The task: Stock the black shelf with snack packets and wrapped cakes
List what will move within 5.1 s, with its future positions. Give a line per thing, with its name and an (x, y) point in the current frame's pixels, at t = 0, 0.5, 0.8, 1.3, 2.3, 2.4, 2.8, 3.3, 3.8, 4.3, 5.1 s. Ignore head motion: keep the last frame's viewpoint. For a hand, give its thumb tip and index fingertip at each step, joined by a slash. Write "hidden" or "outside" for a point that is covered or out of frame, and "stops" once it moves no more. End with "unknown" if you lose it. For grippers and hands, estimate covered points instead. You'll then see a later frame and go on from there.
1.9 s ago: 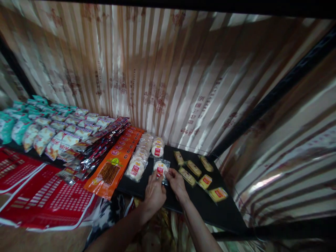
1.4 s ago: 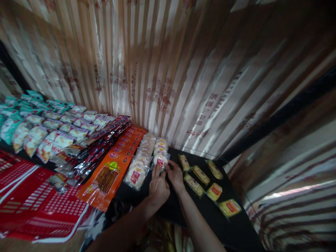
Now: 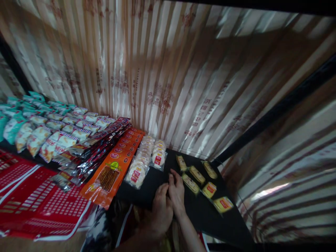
round white rice cracker packet with red label: hidden hidden hidden hidden (149, 243) (150, 244) outside outside outside (166, 208) (158, 166)
left hand: (166, 200)/(169, 185) outside/(152, 248) outside outside (133, 251)/(138, 227) outside/(140, 230) (145, 249)/(145, 239) outside/(143, 227) outside/(153, 239) (153, 230)/(163, 218) (159, 188)/(161, 174)
right hand: (172, 175)/(171, 171) outside/(160, 245) outside outside outside/(156, 250) outside/(157, 251) outside outside outside/(161, 251) (174, 212)/(175, 205) (164, 166)/(164, 165)

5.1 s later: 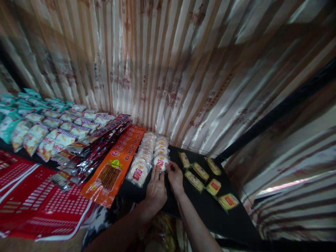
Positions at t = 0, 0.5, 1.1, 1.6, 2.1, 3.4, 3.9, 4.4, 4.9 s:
left hand: (162, 186)/(164, 171) (162, 183)/(163, 168) (165, 197)/(171, 189) outside outside (163, 247)/(158, 240) (161, 250)/(155, 241) outside outside
right hand: (167, 163)/(166, 162) (165, 164)/(167, 161) (176, 195)/(176, 187) outside outside outside/(178, 238) outside/(173, 251) outside outside

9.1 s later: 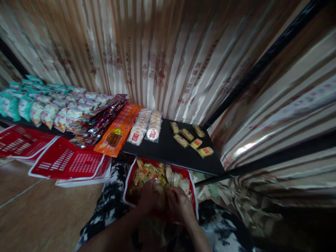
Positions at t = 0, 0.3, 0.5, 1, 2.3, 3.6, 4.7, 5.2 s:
round white rice cracker packet with red label: hidden hidden (155, 178) (154, 166) (151, 139) stops
round white rice cracker packet with red label: hidden hidden hidden hidden hidden hidden (151, 183) (150, 176)
left hand: (156, 194)/(156, 181) (153, 180)/(152, 179) unknown
right hand: (171, 192)/(168, 190) (158, 199)/(155, 182) (161, 184)/(156, 176) (158, 165)/(160, 161) (156, 139)/(158, 138) (167, 172)/(166, 170) (156, 182)/(153, 178) (157, 175)/(161, 164)

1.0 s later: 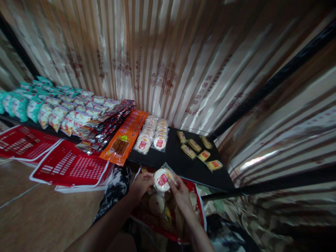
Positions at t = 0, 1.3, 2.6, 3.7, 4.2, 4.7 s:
round white rice cracker packet with red label: (163, 179) (159, 149) stops
round white rice cracker packet with red label: hidden hidden hidden (158, 197) (157, 189) (160, 186)
left hand: (158, 178)/(154, 179) (156, 165)/(159, 157) (155, 199)/(158, 192) (160, 199)/(161, 195) unknown
right hand: (168, 179)/(168, 174) (164, 149)/(165, 148) (176, 186)/(174, 183) (164, 197)/(159, 191) (165, 189)/(168, 177) (166, 189)/(164, 186)

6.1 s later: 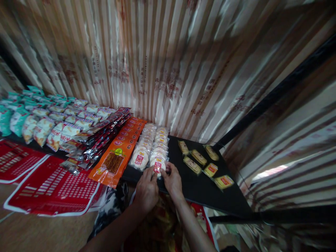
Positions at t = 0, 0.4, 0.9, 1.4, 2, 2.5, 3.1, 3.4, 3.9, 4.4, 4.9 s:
round white rice cracker packet with red label: hidden hidden hidden hidden (166, 221) (158, 204) (155, 196) (157, 186) (156, 171) (156, 167) (156, 164)
left hand: (153, 182)/(159, 171) (155, 179)/(159, 168) (164, 202)/(169, 194) (179, 247)/(179, 247) (157, 208)/(159, 215) (149, 190)/(148, 205) (153, 190)/(152, 193) (152, 183)/(153, 183) (147, 178)/(146, 166) (150, 171)/(144, 158) (150, 170)/(144, 158)
right hand: (162, 169)/(164, 163) (162, 165)/(164, 160) (205, 215)/(200, 207) (194, 235)/(189, 232) (167, 246)/(166, 213) (164, 206)/(161, 199) (162, 198)/(160, 189) (164, 189)/(165, 184) (162, 172)/(164, 170) (163, 167)/(164, 164) (161, 171)/(167, 161)

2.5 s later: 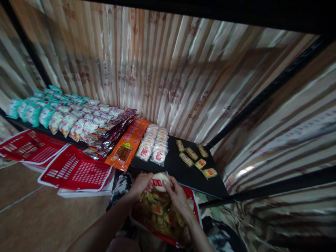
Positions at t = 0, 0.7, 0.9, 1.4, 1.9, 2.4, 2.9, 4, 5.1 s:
round white rice cracker packet with red label: (160, 182) (158, 177) (159, 171) (159, 161) (158, 159) stops
left hand: (153, 173)/(153, 183) (156, 173)/(155, 176) (155, 168)/(155, 170) (151, 166)/(151, 157) (153, 161)/(149, 151) stops
right hand: (165, 181)/(162, 179) (163, 176)/(162, 172) (165, 171)/(165, 170) (163, 161)/(164, 161) (164, 159)/(165, 157) (162, 161)/(167, 155) (162, 159)/(168, 153) (187, 210)/(190, 204) (190, 193)/(190, 195)

